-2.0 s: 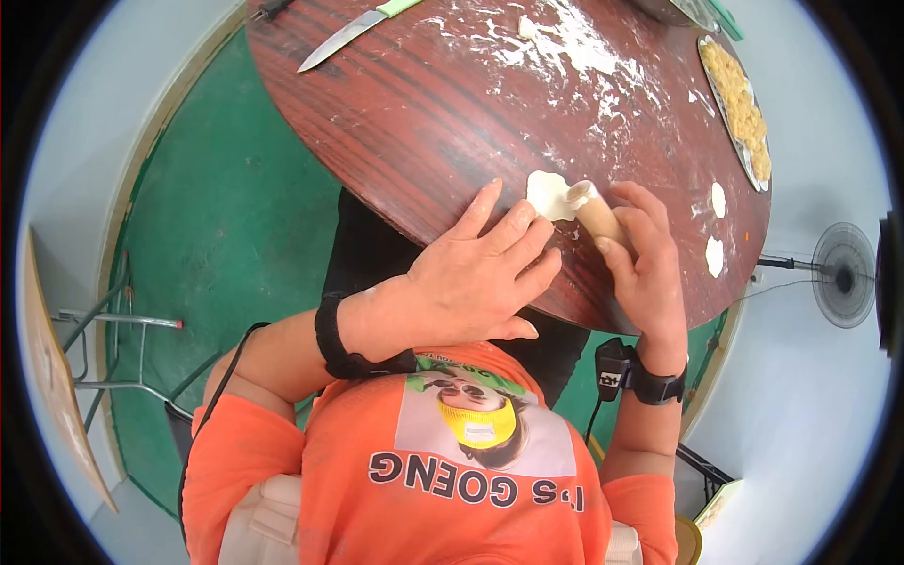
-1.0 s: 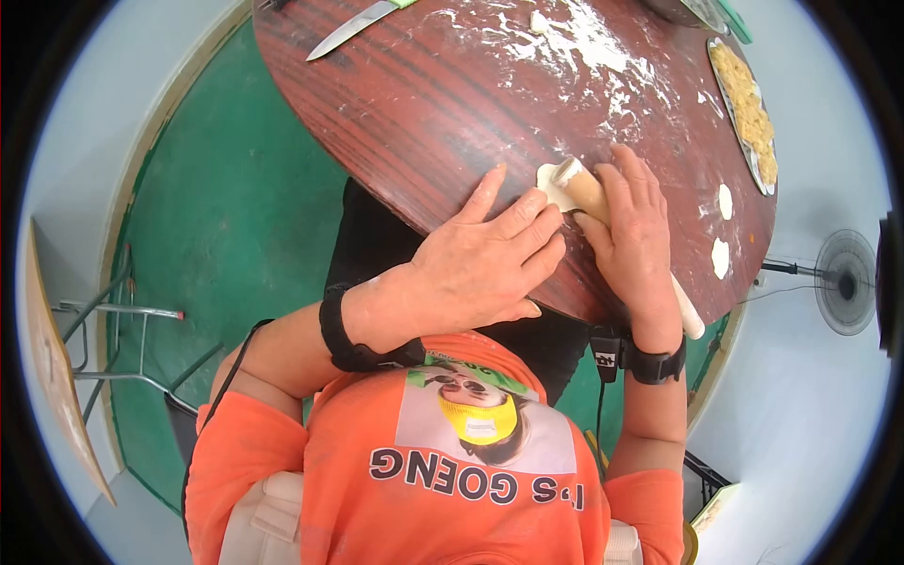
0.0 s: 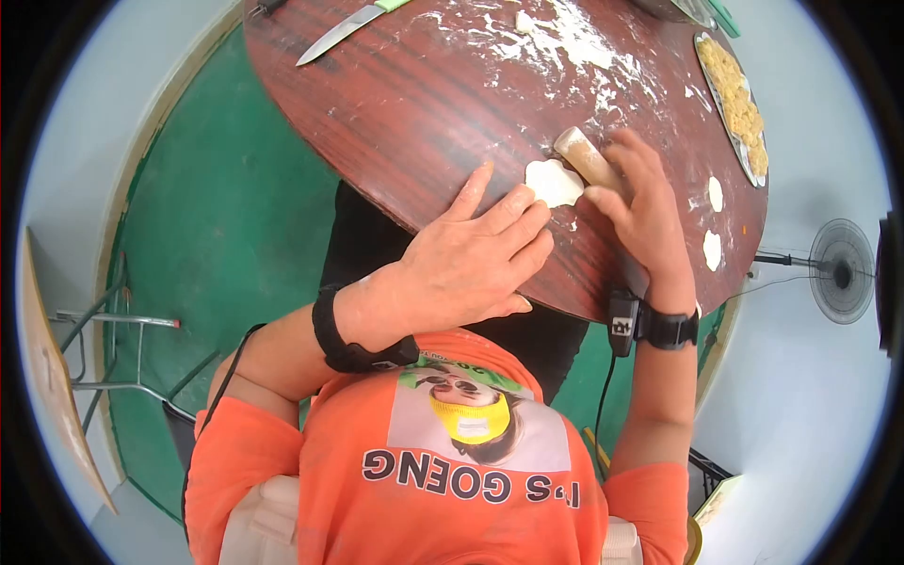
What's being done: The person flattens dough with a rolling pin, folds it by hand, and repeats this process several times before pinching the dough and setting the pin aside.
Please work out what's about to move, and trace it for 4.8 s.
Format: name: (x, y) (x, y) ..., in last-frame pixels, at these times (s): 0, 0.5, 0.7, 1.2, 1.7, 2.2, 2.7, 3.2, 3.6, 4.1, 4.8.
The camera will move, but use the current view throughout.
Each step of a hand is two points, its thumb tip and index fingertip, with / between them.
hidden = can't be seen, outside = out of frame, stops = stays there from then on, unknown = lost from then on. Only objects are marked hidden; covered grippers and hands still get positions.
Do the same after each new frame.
wooden rolling pin: (636, 216) (621, 226) (634, 199) (643, 199) (655, 203) (658, 213) (620, 268) (629, 230) (643, 218) (619, 236) (622, 241)
flattened dough wrapper: (554, 184) (548, 186) (559, 175) (561, 174) (568, 194) (554, 203) (540, 209) (547, 201) (544, 206) (544, 213) (544, 214)
left hand: (511, 308)/(540, 244) (512, 307)/(539, 234) (520, 302)/(546, 229) (528, 290)/(550, 214) (533, 309)/(558, 236) (535, 310)/(557, 236) (526, 333)/(537, 261) (506, 327)/(537, 260) (507, 319)/(537, 251) (505, 312)/(529, 248) (496, 327)/(523, 273)
right hand: (594, 185)/(612, 142) (563, 207)/(581, 143) (578, 147)/(604, 95) (587, 159)/(595, 141) (617, 177)/(632, 163) (604, 170)/(624, 158) (560, 252)/(579, 217) (575, 180)/(590, 132) (600, 176)/(601, 162) (563, 207)/(579, 185) (562, 208)/(577, 178)

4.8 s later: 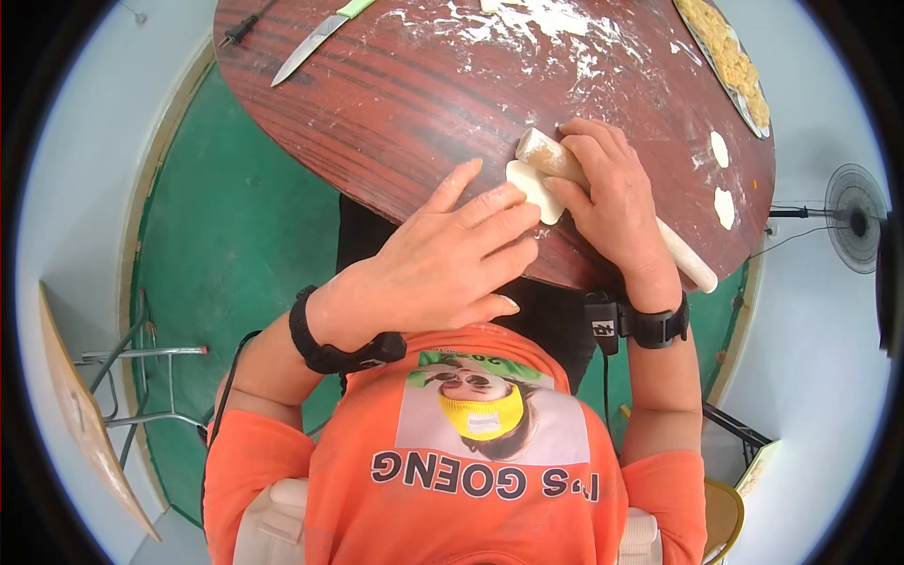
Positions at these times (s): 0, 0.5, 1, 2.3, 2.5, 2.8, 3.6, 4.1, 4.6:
wooden rolling pin: (623, 208) (617, 237) (632, 202) (606, 197) (611, 175) (609, 167) (609, 220) (634, 198) (654, 208)
flattened dough wrapper: (535, 191) (533, 182) (544, 181) (522, 185) (521, 181) (517, 180) (513, 177) (515, 175) (504, 181)
left hand: (502, 313)/(522, 254) (516, 316)/(550, 255) (510, 314)/(541, 250) (487, 298)/(513, 234) (479, 297)/(501, 236) (485, 299)/(506, 235) (488, 295)/(508, 216) (477, 278)/(473, 199) (500, 292)/(499, 206)
right hand: (556, 182)/(566, 149) (554, 222)/(566, 170) (577, 174)/(585, 130) (557, 210)/(553, 156) (535, 156)/(547, 82) (546, 157)/(548, 111) (544, 188)/(564, 111) (568, 163)/(577, 135) (595, 168)/(608, 145)

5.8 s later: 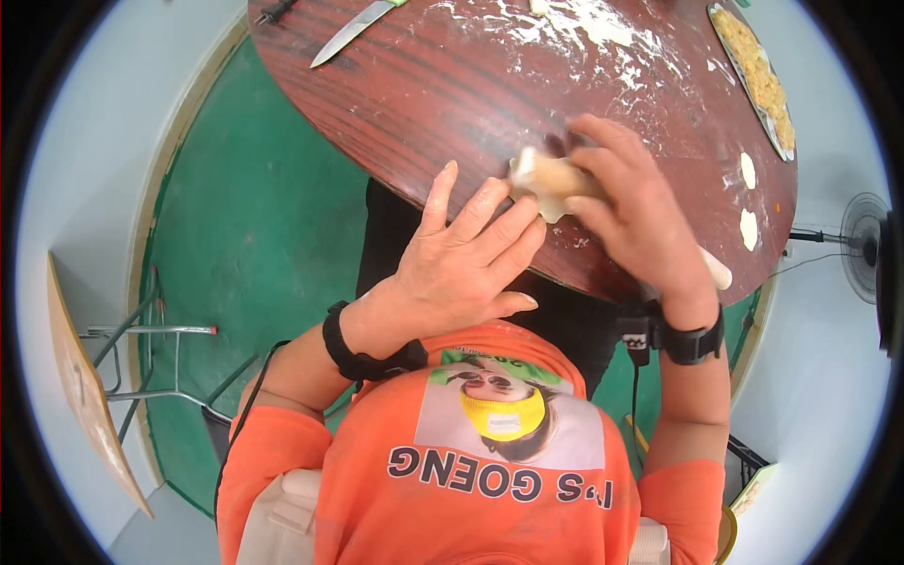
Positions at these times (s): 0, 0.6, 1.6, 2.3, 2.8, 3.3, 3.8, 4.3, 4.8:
wooden rolling pin: (629, 213) (633, 188) (617, 232) (628, 198) (620, 243) (669, 254) (687, 180) (692, 192) (692, 192)
flattened dough wrapper: (541, 189) (544, 184) (548, 173) (548, 173) (548, 173) (553, 183) (552, 181) (586, 192) (704, 193)
left hand: (514, 305)/(536, 230) (529, 307)/(529, 230) (490, 287)/(474, 232) (498, 273)/(487, 215) (491, 212)/(503, 163) (530, 164)/(536, 140) (534, 158)/(532, 147) (592, 166)/(595, 161) (607, 192)/(621, 166)
right hand: (572, 205)/(571, 150) (564, 169)/(570, 128) (526, 288)/(536, 172) (599, 182)/(590, 109) (594, 268)/(603, 214) (663, 267)/(686, 238) (664, 160)/(674, 138) (611, 193)/(621, 162) (723, 198)/(719, 187)

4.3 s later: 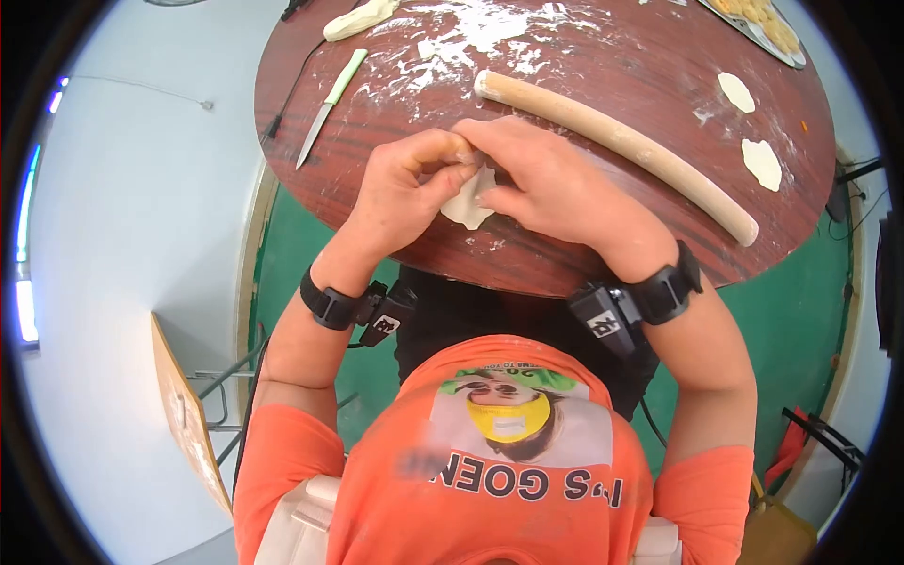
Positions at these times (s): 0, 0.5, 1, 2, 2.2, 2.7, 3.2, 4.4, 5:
wooden rolling pin: (631, 143) (631, 143) (631, 143) (620, 126) (626, 122) (631, 101) (631, 101) (604, 127) (549, 160)
flattened dough wrapper: (469, 198) (610, 138) (772, 120) stops
small dough piece: (427, 49) (427, 49) (427, 49) (428, 49) (428, 49) (459, 102) (462, 140) (475, 172) (455, 177)
left hand: (466, 173)/(468, 167) (469, 192)/(472, 162) (451, 237)/(450, 211) (430, 61)/(433, 44) (422, 57)/(428, 45) (448, 111)/(445, 61) (456, 152)/(460, 133) (494, 261)/(483, 208) (418, 244)/(406, 221)
right hand: (486, 189)/(473, 158) (628, 131)/(617, 121) (800, 126)/(807, 122) (538, 102)/(538, 82) (547, 94)/(550, 77) (469, 107)/(460, 91) (487, 114)/(486, 111) (547, 121)/(541, 85) (497, 150)/(486, 83)

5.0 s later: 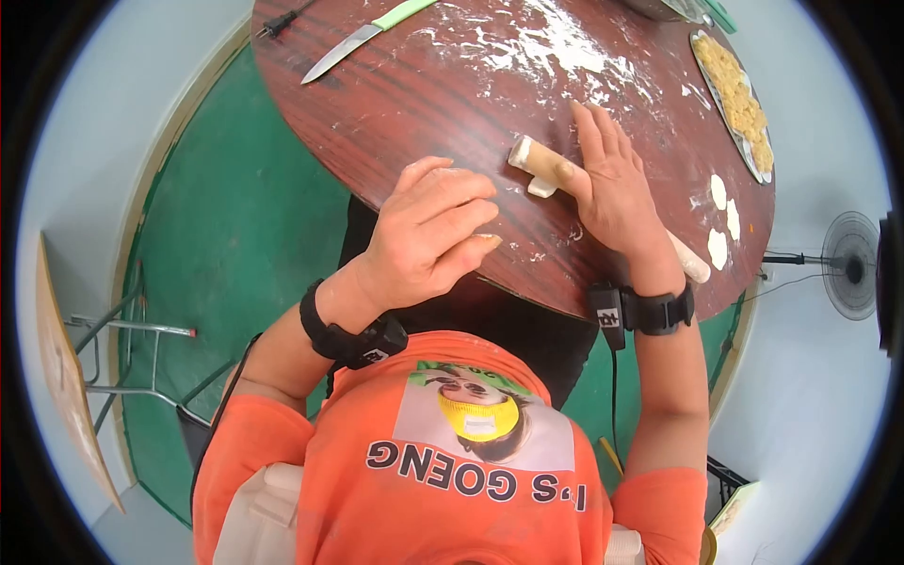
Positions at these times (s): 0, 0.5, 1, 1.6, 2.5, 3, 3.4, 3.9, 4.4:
wooden rolling pin: (614, 205) (618, 200) (657, 217) (663, 218) (666, 220) (658, 222) (595, 232) (580, 230) (591, 182)
small dough piece: (542, 185) (542, 185) (542, 185) (549, 184) (541, 197) (541, 201) (532, 195) (522, 188) (522, 188)
left hand: (481, 237)/(489, 211) (480, 235)/(481, 213) (506, 236)/(522, 208) (549, 160)/(559, 152) (525, 178)/(530, 172) (497, 238)/(521, 210) (476, 272)/(488, 242) (470, 267)/(477, 241) (479, 281)/(488, 249)
right hand: (561, 170)/(585, 110) (555, 152)/(581, 95) (617, 185)/(631, 167) (616, 177)/(631, 164) (620, 180)/(635, 169) (611, 183)/(626, 170) (543, 230)/(543, 180) (522, 262)/(523, 168) (539, 147)/(545, 90)

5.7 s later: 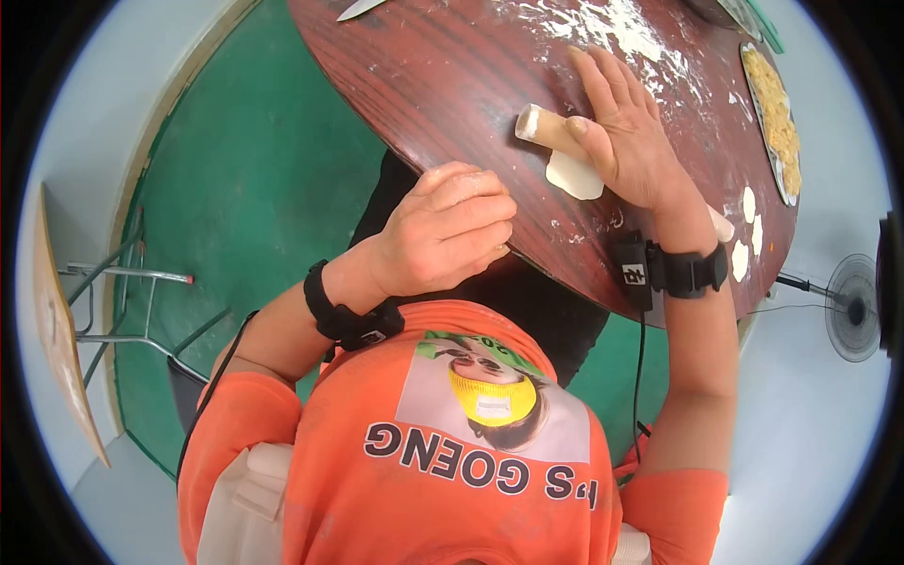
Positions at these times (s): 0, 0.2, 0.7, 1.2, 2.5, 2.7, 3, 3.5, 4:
wooden rolling pin: (633, 168) (634, 158) (653, 157) (630, 214) (638, 208) (649, 165) (653, 188) (690, 173) (693, 194)
left hand: (494, 244)/(501, 227) (494, 241)/(505, 226) (501, 254)/(511, 226) (494, 152)/(507, 115) (497, 124)/(522, 90) (507, 128)/(519, 90) (508, 130)/(527, 94) (546, 135)/(562, 118) (561, 142)/(563, 132)
right hand: (559, 126)/(577, 52) (583, 91)/(594, 40) (595, 132)/(606, 113) (557, 217)/(589, 135) (561, 202)/(613, 112) (601, 81)/(624, 37) (603, 174)/(612, 136) (647, 102)/(664, 101) (673, 108)/(685, 97)

